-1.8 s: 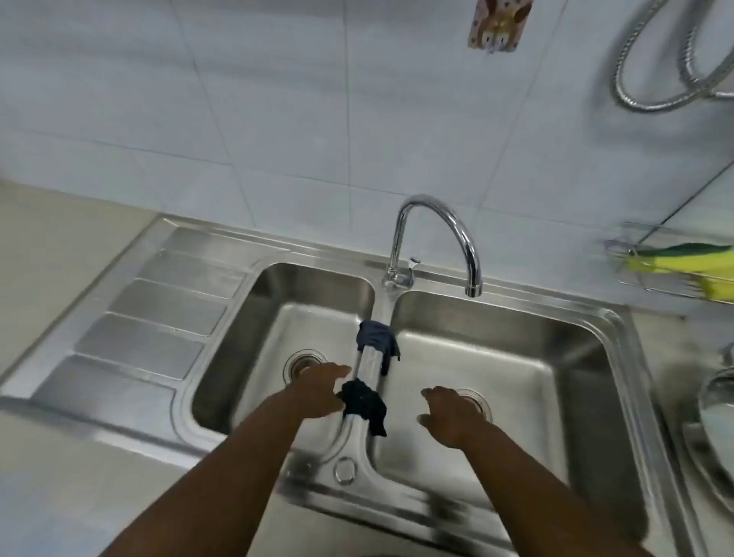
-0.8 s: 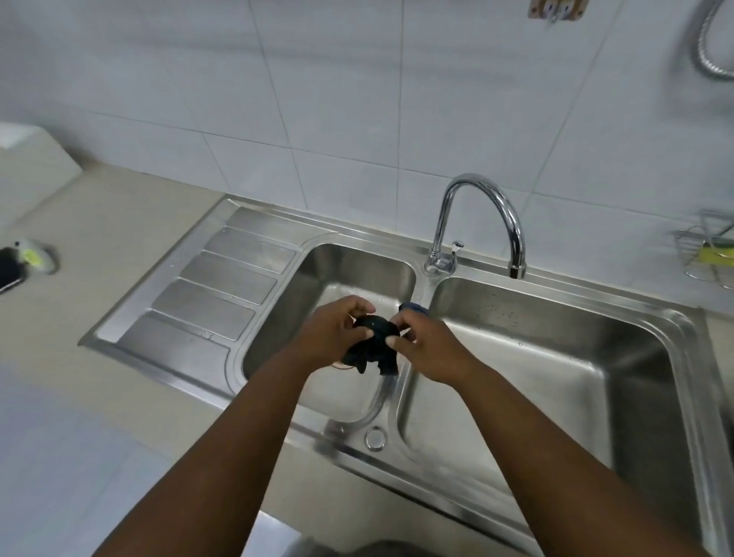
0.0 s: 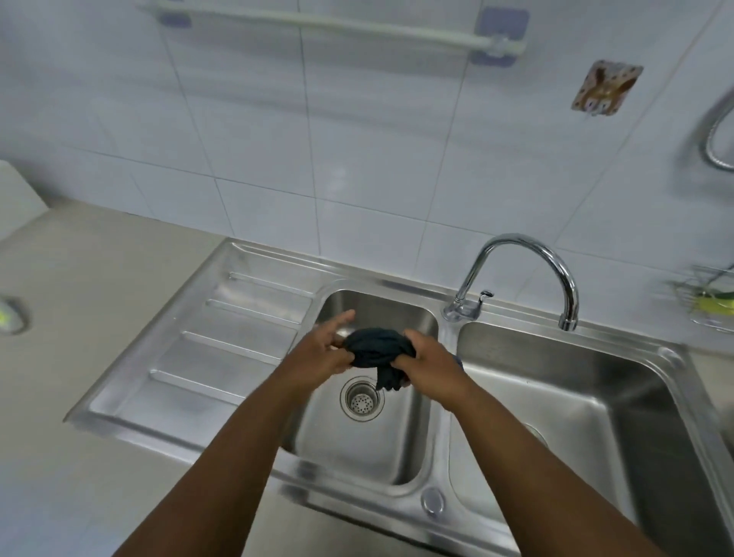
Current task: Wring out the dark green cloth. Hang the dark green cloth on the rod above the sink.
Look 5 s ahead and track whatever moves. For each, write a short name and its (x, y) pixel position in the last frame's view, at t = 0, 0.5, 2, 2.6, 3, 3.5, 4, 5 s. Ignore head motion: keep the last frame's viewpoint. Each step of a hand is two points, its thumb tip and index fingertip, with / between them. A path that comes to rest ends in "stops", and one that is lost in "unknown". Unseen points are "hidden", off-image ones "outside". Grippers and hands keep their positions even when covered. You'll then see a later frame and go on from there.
dark green cloth: (377, 349) (369, 358) (368, 388) (370, 389) (369, 400) (366, 401) (375, 356) (411, 380)
left hand: (351, 357)/(358, 318) (373, 393)/(372, 379) (362, 404)/(367, 384) (350, 395)/(347, 395) (358, 411)/(352, 413) (365, 422)/(366, 410) (348, 365)/(359, 345) (398, 358)/(400, 339)
right hand: (395, 359)/(390, 349) (373, 366)/(373, 356) (371, 397)/(373, 383) (364, 412)/(371, 406) (379, 402)/(379, 405) (376, 401)/(376, 388) (390, 358)/(381, 358) (382, 348)/(392, 341)

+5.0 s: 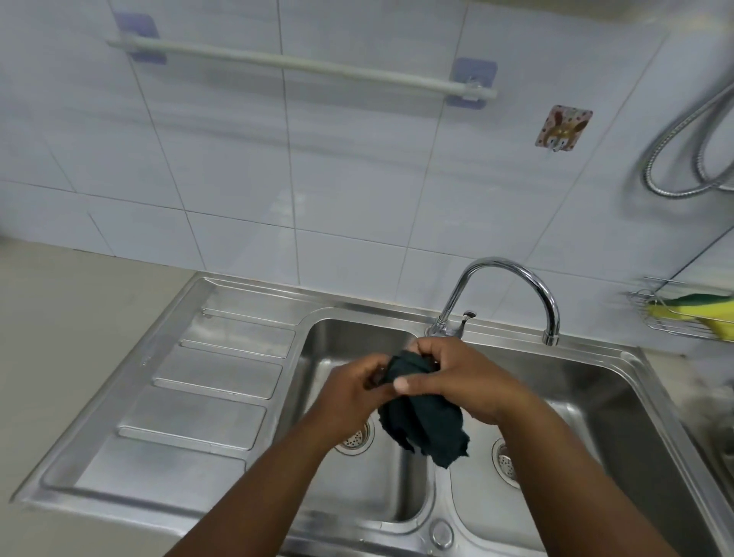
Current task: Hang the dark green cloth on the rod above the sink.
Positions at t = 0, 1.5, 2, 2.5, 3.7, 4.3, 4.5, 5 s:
dark green cloth: (422, 411) (376, 314) (367, 419) (359, 437) (321, 278) (292, 115) (294, 130) (302, 153)
left hand: (404, 389)/(404, 369) (279, 265)/(291, 247) (279, 318)/(290, 318) (283, 359)/(290, 362) (188, 200)/(191, 203) outside (188, 31)/outside (194, 27)/(184, 37)
right hand: (393, 381)/(400, 372) (482, 306)/(470, 289) (449, 350)/(431, 339) (443, 384)/(429, 381) (411, 211)/(412, 214) (326, 10)/outside (321, 90)/(320, 24) (331, 59)/(339, 61)

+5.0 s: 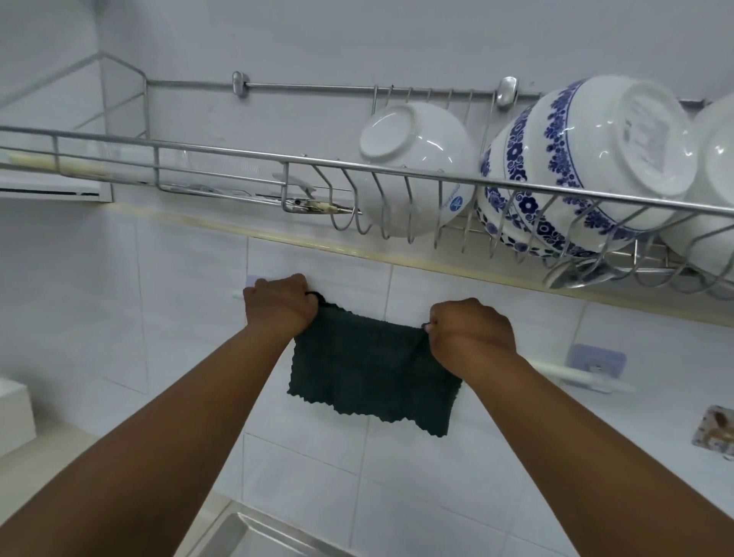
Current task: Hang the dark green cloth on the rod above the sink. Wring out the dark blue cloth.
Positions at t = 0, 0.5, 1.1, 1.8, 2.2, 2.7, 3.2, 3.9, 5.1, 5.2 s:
dark green cloth: (374, 368) (369, 375) (374, 374) (345, 361) (343, 355) (324, 332) stops
left hand: (311, 291)/(298, 294) (321, 306)/(312, 314) (326, 310)/(304, 299) (289, 326)/(273, 304) (297, 331)/(275, 301) (431, 555)/(403, 497) outside outside outside outside
right hand: (437, 332)/(443, 331) (424, 337)/(438, 321) (429, 362)/(434, 334) (402, 360)/(405, 329) (411, 372)/(416, 315) outside outside outside outside outside

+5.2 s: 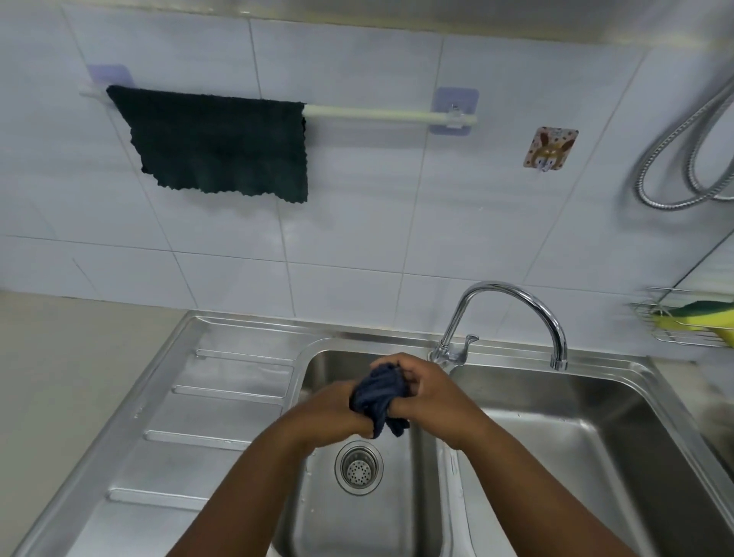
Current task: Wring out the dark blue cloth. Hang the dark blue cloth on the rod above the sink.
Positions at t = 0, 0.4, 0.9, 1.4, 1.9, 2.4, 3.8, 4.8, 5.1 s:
dark blue cloth: (381, 396) (370, 397) (386, 436) (371, 460) (387, 440) (374, 446) (374, 468) (382, 460) (385, 425)
left hand: (371, 433)/(388, 409) (388, 446)/(387, 418) (369, 439)/(368, 427) (369, 490)/(361, 479) (367, 457)/(393, 416) (358, 451)/(351, 449) (364, 467)/(352, 472) (389, 484)/(375, 462) (364, 426)/(370, 417)
right hand: (388, 409)/(372, 374) (381, 412)/(371, 390) (366, 477)/(364, 463) (380, 472)/(380, 465) (378, 468)/(386, 461) (375, 475)/(377, 465) (377, 498)/(383, 491) (383, 499)/(390, 455) (405, 402)/(405, 415)

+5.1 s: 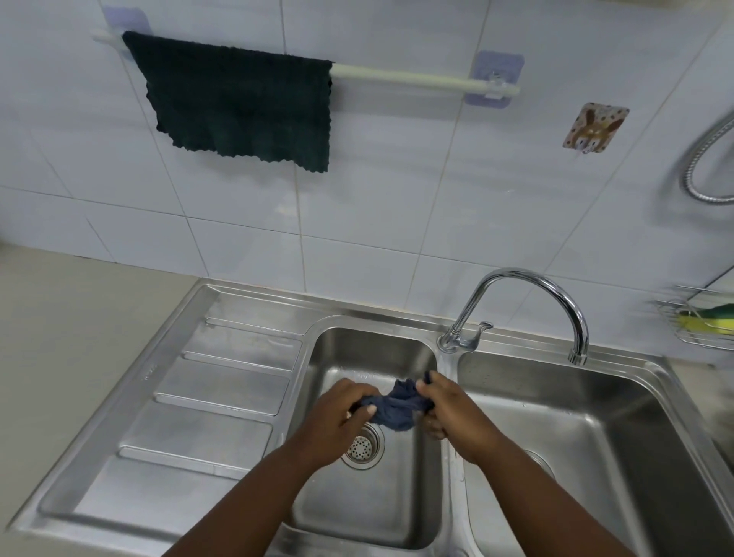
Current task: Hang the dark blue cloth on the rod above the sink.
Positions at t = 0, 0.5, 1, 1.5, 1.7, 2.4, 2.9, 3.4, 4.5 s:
dark blue cloth: (397, 407) (403, 382) (438, 418) (391, 374) (388, 359) (392, 342) (379, 417) (378, 449) (384, 116)
left hand: (373, 405)/(380, 398) (300, 395)/(299, 397) (423, 392)/(428, 352) (323, 354)/(328, 358) (313, 303)/(324, 301) (266, 286)/(285, 272) (286, 321)/(303, 321) (296, 381)/(308, 385) outside
right hand: (416, 385)/(415, 397) (487, 328)/(490, 348) (420, 343)/(405, 342) (462, 369)/(490, 365) (468, 322)/(480, 322) (481, 292)/(475, 284) (463, 335)/(458, 334) (457, 384)/(457, 390) (517, 24)/outside

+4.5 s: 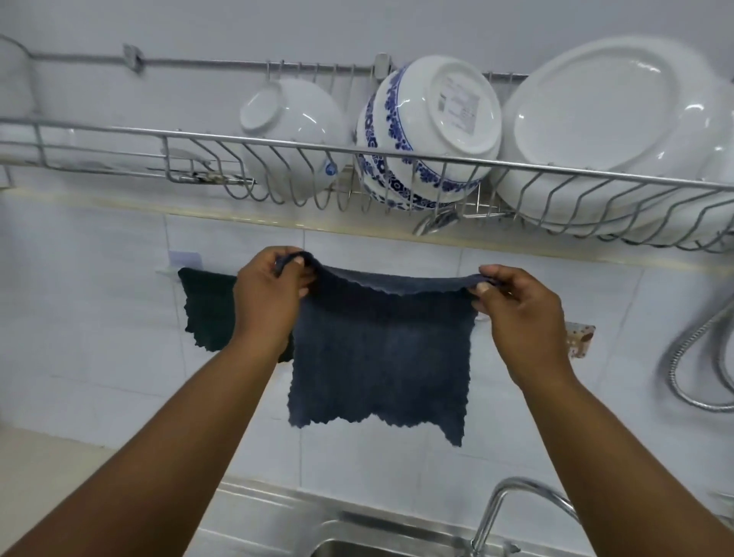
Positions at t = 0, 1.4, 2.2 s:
left hand: (297, 258)/(305, 252) (318, 285)/(316, 286) (308, 315)/(313, 280)
right hand: (483, 287)/(480, 272) (445, 301)/(447, 292) (452, 322)/(452, 310)

